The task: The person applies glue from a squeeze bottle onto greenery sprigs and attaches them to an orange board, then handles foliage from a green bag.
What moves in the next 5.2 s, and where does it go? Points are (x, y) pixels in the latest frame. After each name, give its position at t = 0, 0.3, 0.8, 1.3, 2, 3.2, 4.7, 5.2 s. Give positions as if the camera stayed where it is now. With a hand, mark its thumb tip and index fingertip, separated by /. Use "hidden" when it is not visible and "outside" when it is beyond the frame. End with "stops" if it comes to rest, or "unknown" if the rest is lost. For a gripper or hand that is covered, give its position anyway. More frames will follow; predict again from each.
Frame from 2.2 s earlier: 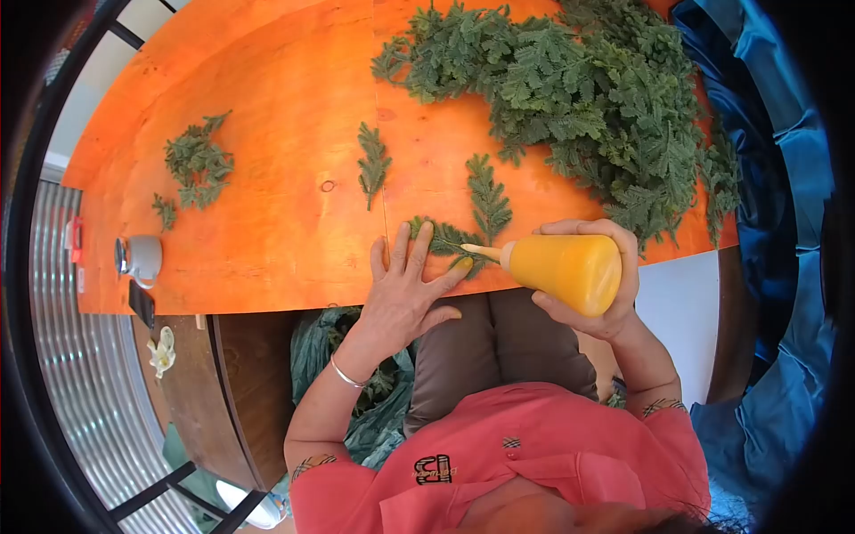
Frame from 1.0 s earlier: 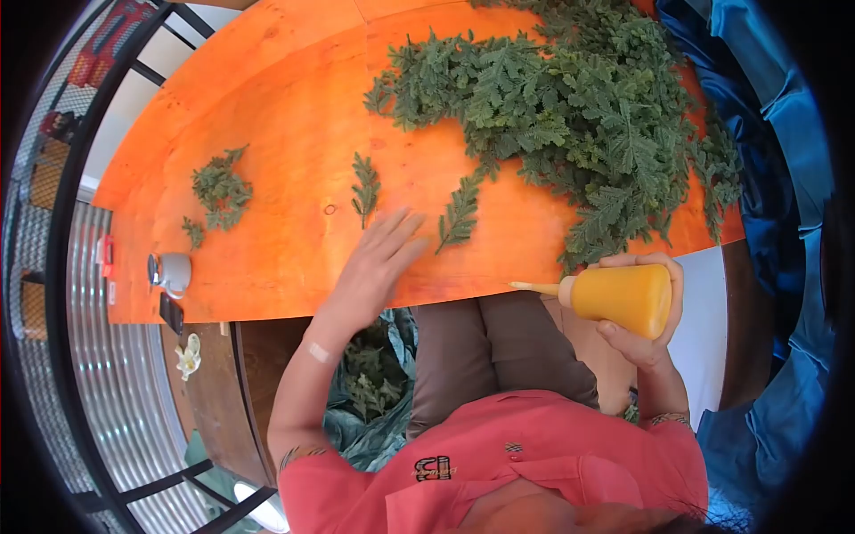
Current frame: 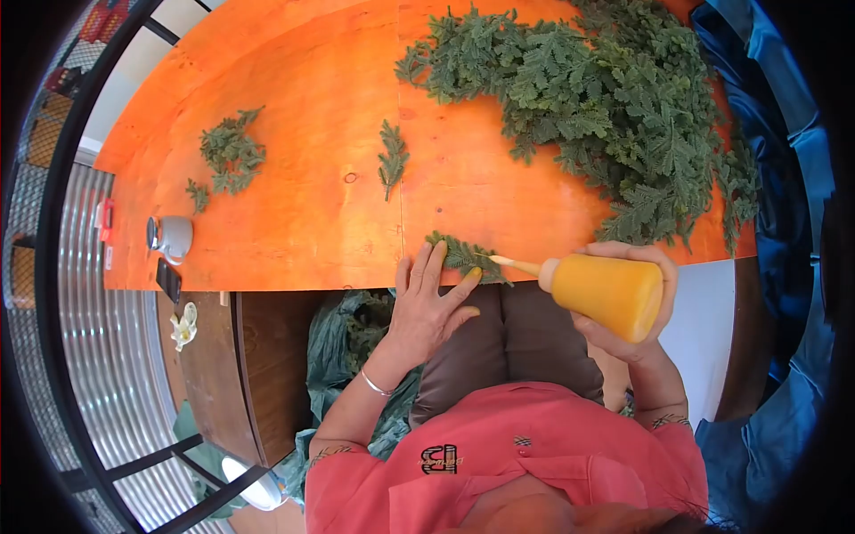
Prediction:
yellow glue squeeze bottle: (601, 292) (558, 286) (565, 308) (595, 327) (569, 341) (570, 360) (561, 320) (612, 332)
left hand: (472, 311)/(476, 276) (473, 312)/(476, 273) (470, 307)/(476, 272) (473, 299)/(476, 269) (473, 293)/(477, 267) (474, 289)/(476, 268) stops
right hand: (566, 324)/(630, 251) (527, 322)/(578, 245) (535, 337)/(581, 274) (559, 354)/(618, 296) (542, 374)/(583, 317) (548, 380)/(584, 348) (530, 343)/(581, 296) (579, 353)/(645, 302)

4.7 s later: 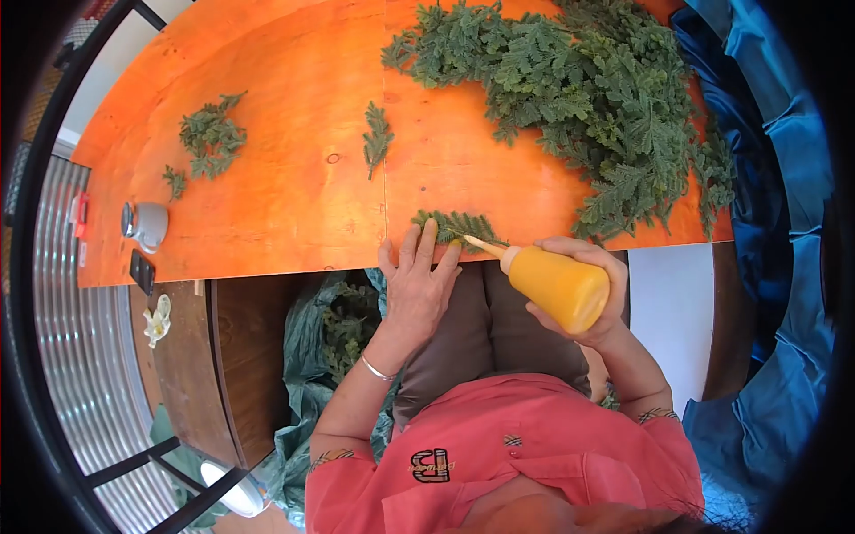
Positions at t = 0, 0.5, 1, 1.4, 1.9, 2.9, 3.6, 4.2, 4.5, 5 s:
yellow glue squeeze bottle: (556, 283) (606, 294) (635, 289) (629, 260) (644, 243) (575, 206) (563, 222) (571, 267) (579, 285) (641, 253)
green fir sprig: (377, 138) (377, 138) (377, 138) (410, 159) (479, 183) (467, 195) (466, 193) (468, 198) (471, 197) hidden
left hand: (452, 272)/(454, 244) (453, 264)/(453, 244) (340, 296)/(334, 274) (427, 183)/(410, 166) (465, 200)/(471, 163) (460, 252)/(472, 214) (457, 256)/(474, 214) (452, 261)/(460, 219) (456, 238)/(464, 202) (352, 305)/(355, 278)
right hand: (524, 310)/(576, 254) (575, 319)/(637, 262) (610, 319)/(664, 257) (603, 292)/(653, 228) (623, 271)/(667, 215) (540, 242)/(594, 174) (528, 255)/(575, 188) (538, 298)/(594, 236) (542, 320)/(600, 253) (651, 277)/(654, 229)

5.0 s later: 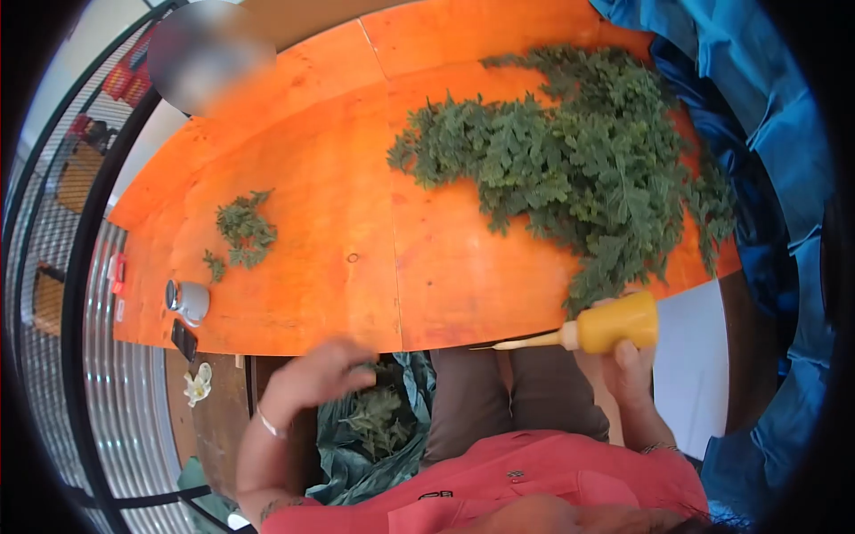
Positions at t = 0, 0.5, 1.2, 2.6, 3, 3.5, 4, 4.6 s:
yellow glue squeeze bottle: (612, 324) (583, 261) (630, 303) (574, 293) (580, 287) (554, 308) (518, 305) (522, 300)
green fir sprig: hidden hidden hidden (441, 326) (444, 314) (436, 306) stops
left hand: (370, 384)/(372, 362) (455, 163)/(451, 146) (480, 246)/(451, 226) (448, 354)/(446, 330) (456, 339)/(459, 322) (460, 349)/(444, 310) (467, 351)/(458, 315) (466, 356)/(459, 317)
right hand: (618, 347)/(629, 297) (589, 278)/(595, 234) (655, 324)/(635, 267) (583, 316)/(589, 253) (588, 308)/(594, 247) (541, 344)/(584, 262) (504, 342)/(532, 265) (506, 332)/(528, 262)

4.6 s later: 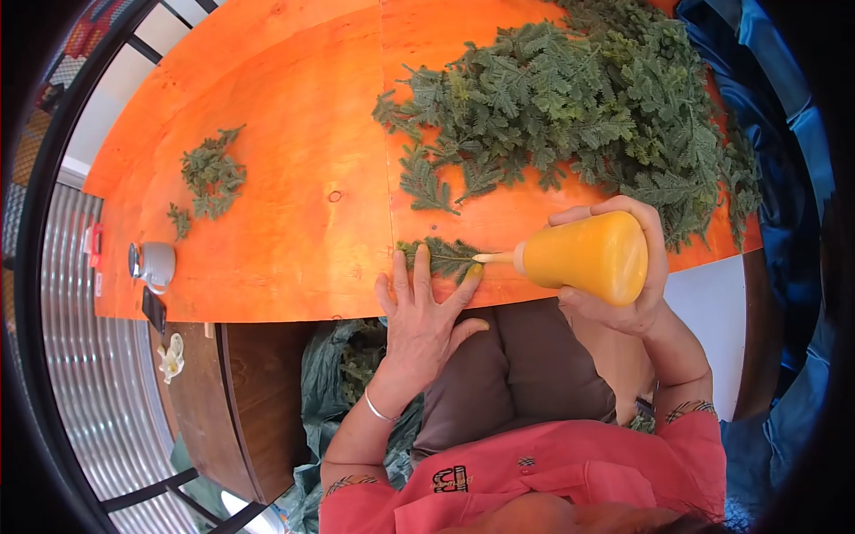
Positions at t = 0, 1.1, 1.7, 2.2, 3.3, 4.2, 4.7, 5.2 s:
yellow glue squeeze bottle: (583, 255) (677, 270) (664, 288) (550, 294) (575, 308) (654, 303) (696, 303) (695, 240)
green fir sprig: (425, 182) (438, 203) (449, 286) (426, 287) (433, 287) (412, 345) hidden hidden
green fir sprig: (481, 176) (481, 176) (481, 176) (481, 176) (481, 176) (481, 176) (486, 178) (437, 286)
left hand: (481, 323)/(475, 272) (429, 244)/(440, 227) (453, 328)/(459, 290) (460, 340)/(462, 289) (455, 346)/(470, 295) (420, 387)/(425, 351) (473, 216)/(475, 204) (498, 348)/(486, 325)
right hand: (555, 299)/(595, 202) (679, 309)/(694, 221) (661, 332)/(681, 230) (524, 342)/(567, 237) (542, 353)/(589, 255) (629, 343)/(672, 255) (676, 344)/(715, 257) (691, 270)/(710, 199)

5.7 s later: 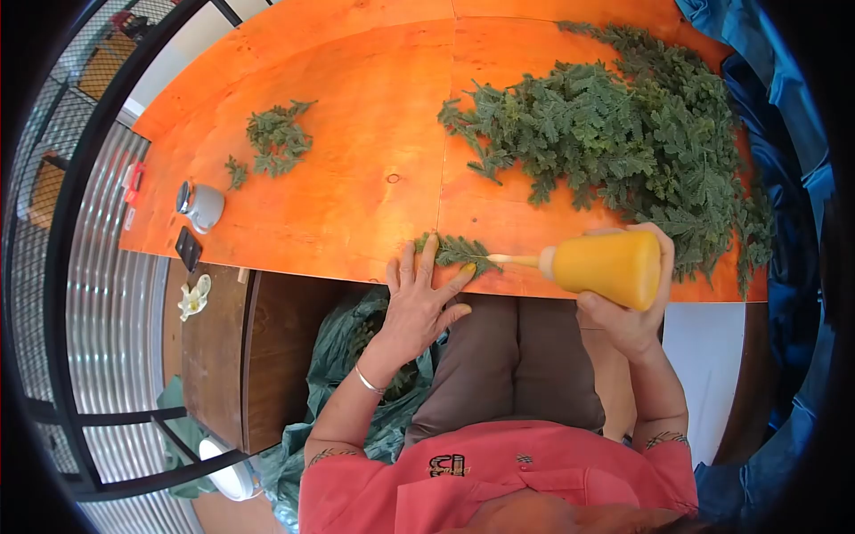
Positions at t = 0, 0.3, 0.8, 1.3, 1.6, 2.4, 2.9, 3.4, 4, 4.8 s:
yellow glue squeeze bottle: (603, 266) (541, 238) (537, 247) (589, 268) (647, 289) (653, 285) (656, 267) (511, 194) (511, 248) (593, 194)
green fir sprig: (458, 251) (456, 250) (454, 249) (459, 252) (401, 339) hidden hidden hidden hidden hidden
sparse green fir sprig: (490, 162) (490, 162) (490, 162) (490, 162) (490, 162) (451, 235) (474, 224) (457, 212) (455, 243) (459, 247)
right hand: (574, 300)/(628, 225) (514, 271)/(560, 195) (508, 276)/(551, 204) (560, 294)/(607, 228) (623, 317)/(667, 252) (635, 310)/(675, 248) (651, 294)/(656, 232) (524, 184)/(497, 180) (515, 259)/(505, 234) (616, 207)/(593, 181)

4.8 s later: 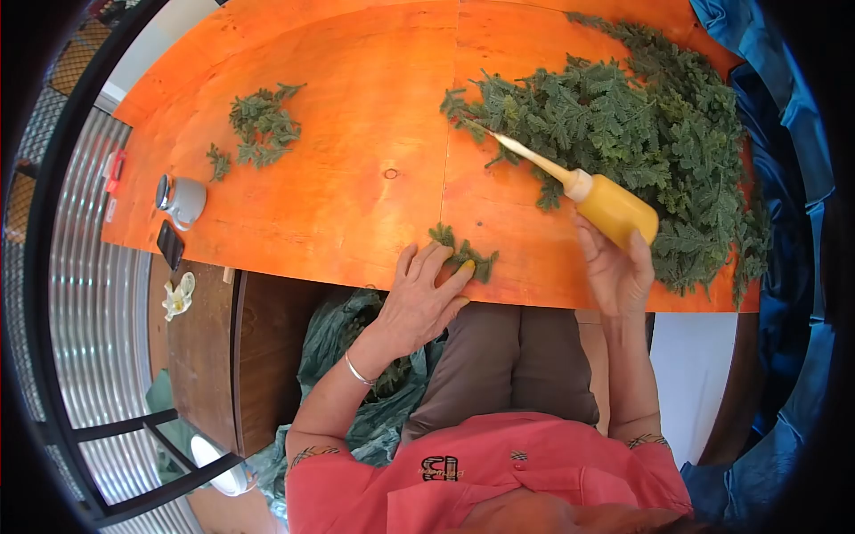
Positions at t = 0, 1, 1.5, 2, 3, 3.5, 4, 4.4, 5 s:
yellow glue squeeze bottle: (612, 210) (537, 232) (546, 228) (616, 268) (562, 213) (564, 213) (578, 225) (592, 235) (640, 255)
left hand: (458, 301)/(469, 268) (465, 287)/(469, 254) (486, 321)/(483, 268) (476, 325)/(473, 273) (467, 322)/(485, 274) unknown
right hand: (635, 228)/(611, 195) (570, 233)/(525, 218) (579, 233)/(537, 214) (608, 301)/(648, 222) (539, 254)/(574, 173) (539, 252)/(573, 173) (552, 263)/(587, 182) (573, 272)/(604, 193) (621, 308)/(667, 221)

